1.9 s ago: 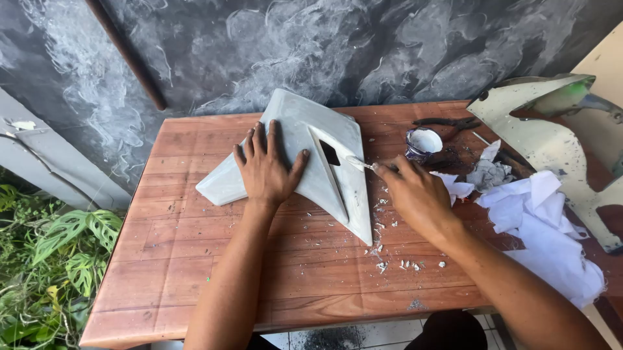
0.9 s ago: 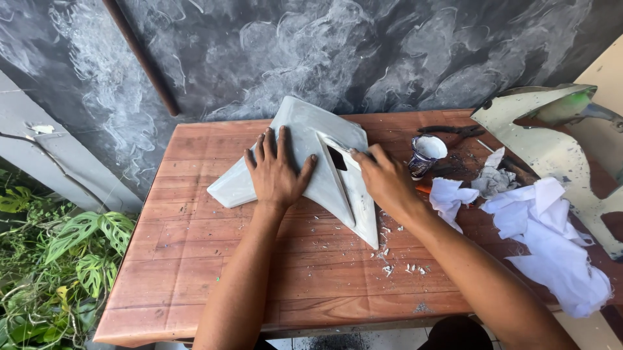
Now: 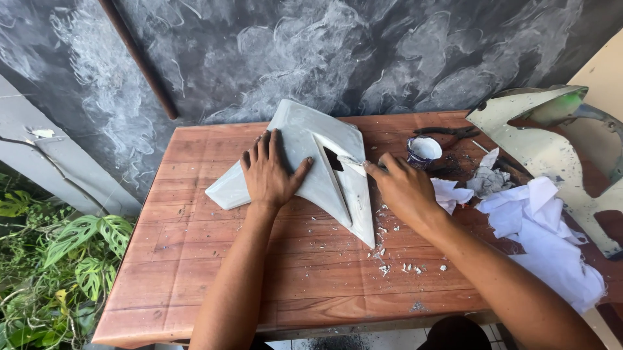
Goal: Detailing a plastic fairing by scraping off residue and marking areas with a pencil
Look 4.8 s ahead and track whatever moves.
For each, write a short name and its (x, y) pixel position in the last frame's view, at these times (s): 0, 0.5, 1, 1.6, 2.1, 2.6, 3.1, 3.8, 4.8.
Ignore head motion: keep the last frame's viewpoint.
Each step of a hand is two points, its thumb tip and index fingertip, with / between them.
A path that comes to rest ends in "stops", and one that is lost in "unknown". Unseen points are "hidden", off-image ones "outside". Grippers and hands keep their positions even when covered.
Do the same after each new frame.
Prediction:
small toothbrush-like brush: (360, 164) (373, 168) (377, 175) (377, 178) (378, 191) (361, 188) (342, 180) (333, 154) (332, 150)
right hand: (380, 176)/(370, 167) (392, 177)/(385, 174) (398, 188)/(392, 181) (392, 194)/(385, 185) (393, 206)/(388, 200) (371, 204)/(367, 192) (346, 195)/(345, 185) (337, 173)/(337, 162) (337, 169)/(337, 158)

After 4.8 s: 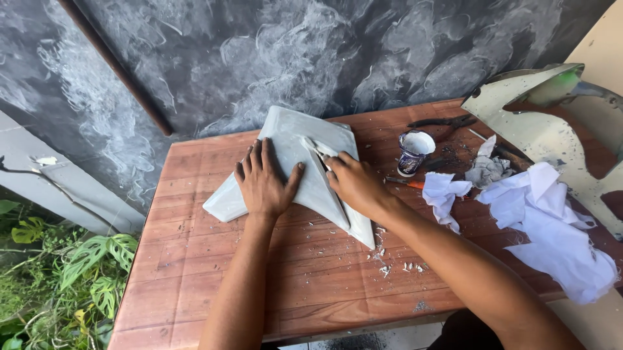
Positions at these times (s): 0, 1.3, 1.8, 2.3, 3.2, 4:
small toothbrush-like brush: (322, 157) (339, 185) (345, 202) (357, 223) (368, 189) (372, 202)
right hand: (329, 174)/(329, 164) (347, 196)/(345, 197) (352, 229)/(347, 216) (372, 251)/(365, 237) (382, 197)/(372, 188) (391, 209)/(383, 204)

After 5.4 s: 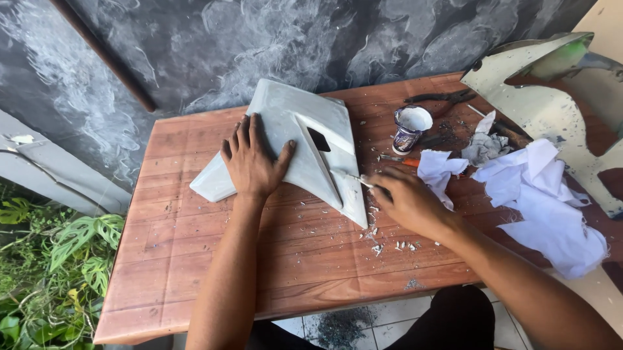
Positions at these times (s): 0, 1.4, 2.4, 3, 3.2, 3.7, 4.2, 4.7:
small toothbrush-like brush: (358, 179) (365, 206) (368, 206) (374, 189) (375, 192) (391, 182) (411, 102) (427, 114)
right hand: (376, 189)/(368, 184) (387, 203)/(388, 206) (392, 206)/(391, 204) (393, 193)/(382, 189) (399, 194)/(387, 189) (413, 191)/(406, 183) (429, 112)/(426, 113) (448, 98)/(445, 110)

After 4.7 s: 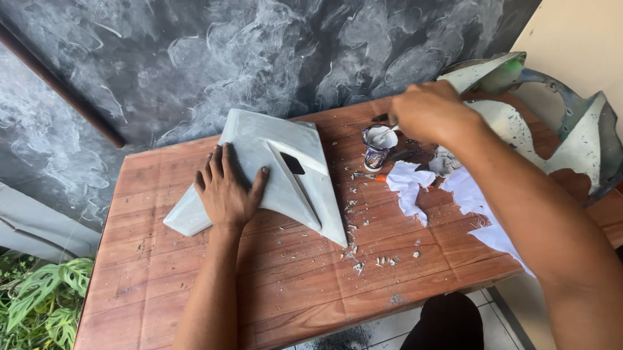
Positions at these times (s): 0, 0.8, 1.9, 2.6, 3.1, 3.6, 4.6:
small toothbrush-like brush: (391, 130) (408, 119) (338, 187) (336, 193) (341, 180) (339, 177) (307, 166)
right hand: (408, 114)/(407, 125) (431, 117)/(429, 112) (357, 195)/(345, 187) (354, 202)/(346, 199) (360, 194)/(354, 189) (361, 191)/(352, 186) (326, 166)/(321, 169)

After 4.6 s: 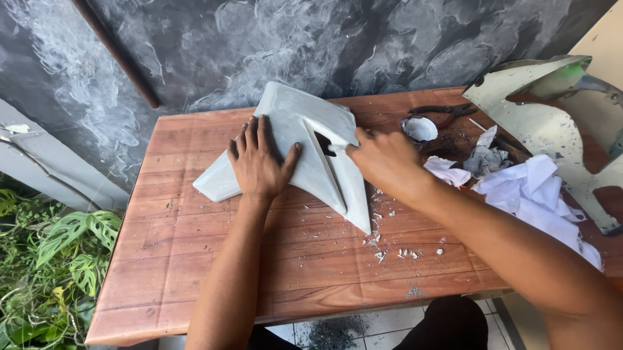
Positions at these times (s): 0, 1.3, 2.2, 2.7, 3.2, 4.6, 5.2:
small toothbrush-like brush: (343, 149) (325, 133) (335, 136) (333, 133) (348, 144) (371, 194) (389, 187)
right hand: (363, 151)/(355, 153) (344, 144)/(333, 134) (356, 150)/(346, 144) (359, 147)/(348, 139) (370, 155)/(358, 150) (378, 215)/(379, 205) (401, 207)/(398, 194)

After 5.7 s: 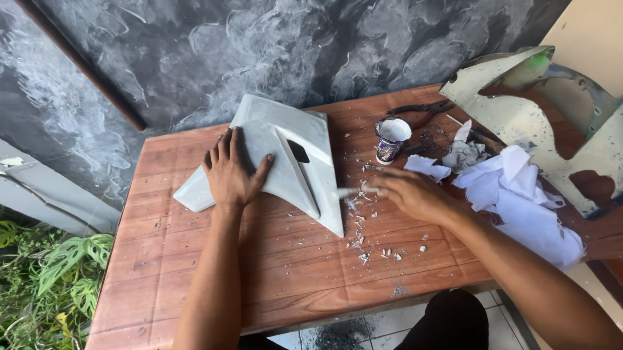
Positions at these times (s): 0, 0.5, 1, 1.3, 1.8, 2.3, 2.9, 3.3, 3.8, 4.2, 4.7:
small toothbrush-like brush: (362, 191) (349, 195) (345, 225) (355, 230) (355, 230) (355, 230) (355, 230) (342, 229) (333, 195) (333, 209) (340, 206)
small white cloth scrap: (426, 168) (426, 168) (426, 168) (418, 175) (348, 188) (356, 199) (388, 192) (394, 192) stops
right hand: (384, 190)/(371, 182) (366, 196)/(355, 188) (356, 234)/(353, 218) (416, 198)/(415, 173) (350, 191)/(342, 194) (370, 209)/(359, 208) (403, 200)/(393, 194) (360, 232)/(354, 220) (346, 211)/(338, 202) (348, 230)/(341, 222) (361, 223)/(352, 217)

